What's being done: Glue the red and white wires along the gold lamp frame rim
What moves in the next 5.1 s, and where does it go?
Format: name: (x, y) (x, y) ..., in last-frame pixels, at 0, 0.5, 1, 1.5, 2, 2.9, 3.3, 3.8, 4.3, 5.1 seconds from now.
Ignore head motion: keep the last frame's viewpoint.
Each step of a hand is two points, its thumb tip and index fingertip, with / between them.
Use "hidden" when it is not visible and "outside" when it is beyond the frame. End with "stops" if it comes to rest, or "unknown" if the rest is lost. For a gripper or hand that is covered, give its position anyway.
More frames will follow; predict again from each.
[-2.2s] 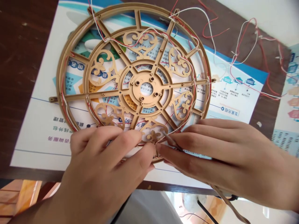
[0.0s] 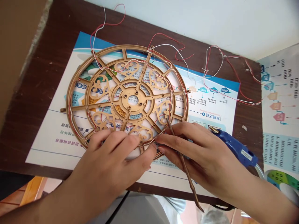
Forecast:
thin bronze metal tool: (185, 165) (183, 166) (180, 165) (183, 176) (222, 119) (205, 104) stops
round gold lamp frame: (130, 100) (130, 100) (130, 100) (130, 100) (130, 100) (130, 100) (134, 101) stops
red and white wires: (164, 130) (163, 129) (167, 124) (171, 122) (161, 138) (160, 137) (162, 133) (165, 129) (166, 127) (161, 138)
left hand: (142, 157)/(151, 147) (146, 158)/(147, 148) (146, 160)/(145, 147) (137, 162)/(143, 153) (120, 162)/(124, 152) (121, 163)/(122, 153) (123, 167)/(123, 152) (122, 169)/(121, 154) (112, 161)/(117, 155) (125, 158)/(124, 152)
right hand: (162, 147)/(155, 141) (166, 149)/(154, 144) (160, 150)/(151, 146) (159, 154)/(152, 152) (208, 104)/(205, 99) (164, 168)/(147, 159) (147, 161)/(130, 155) (134, 158)/(124, 156) (130, 161)/(116, 150) (172, 181)/(160, 164)

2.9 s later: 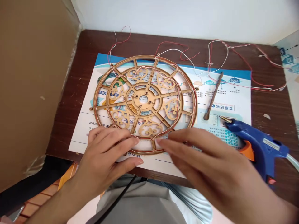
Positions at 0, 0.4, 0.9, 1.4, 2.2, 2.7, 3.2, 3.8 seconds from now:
blue hot glue gun: (259, 146) (259, 146) (259, 146) (259, 146) (259, 146) (259, 146) outside hidden
red and white wires: (169, 128) (170, 124) (172, 120) (173, 118) (169, 128) (164, 134) (168, 133) (170, 130)
left hand: (136, 151)/(137, 143) (139, 152)/(138, 142) (138, 153)/(136, 144) (129, 148)/(133, 144) (140, 146)/(139, 142) (129, 145)/(136, 143) (131, 144)/(136, 142) (132, 142)/(136, 142)
right hand: (174, 152)/(159, 145) (159, 148)/(144, 145) (147, 146)/(139, 146) (144, 150)/(132, 141) (185, 168)/(172, 152) (283, 169)/outside outside/(278, 193) unknown

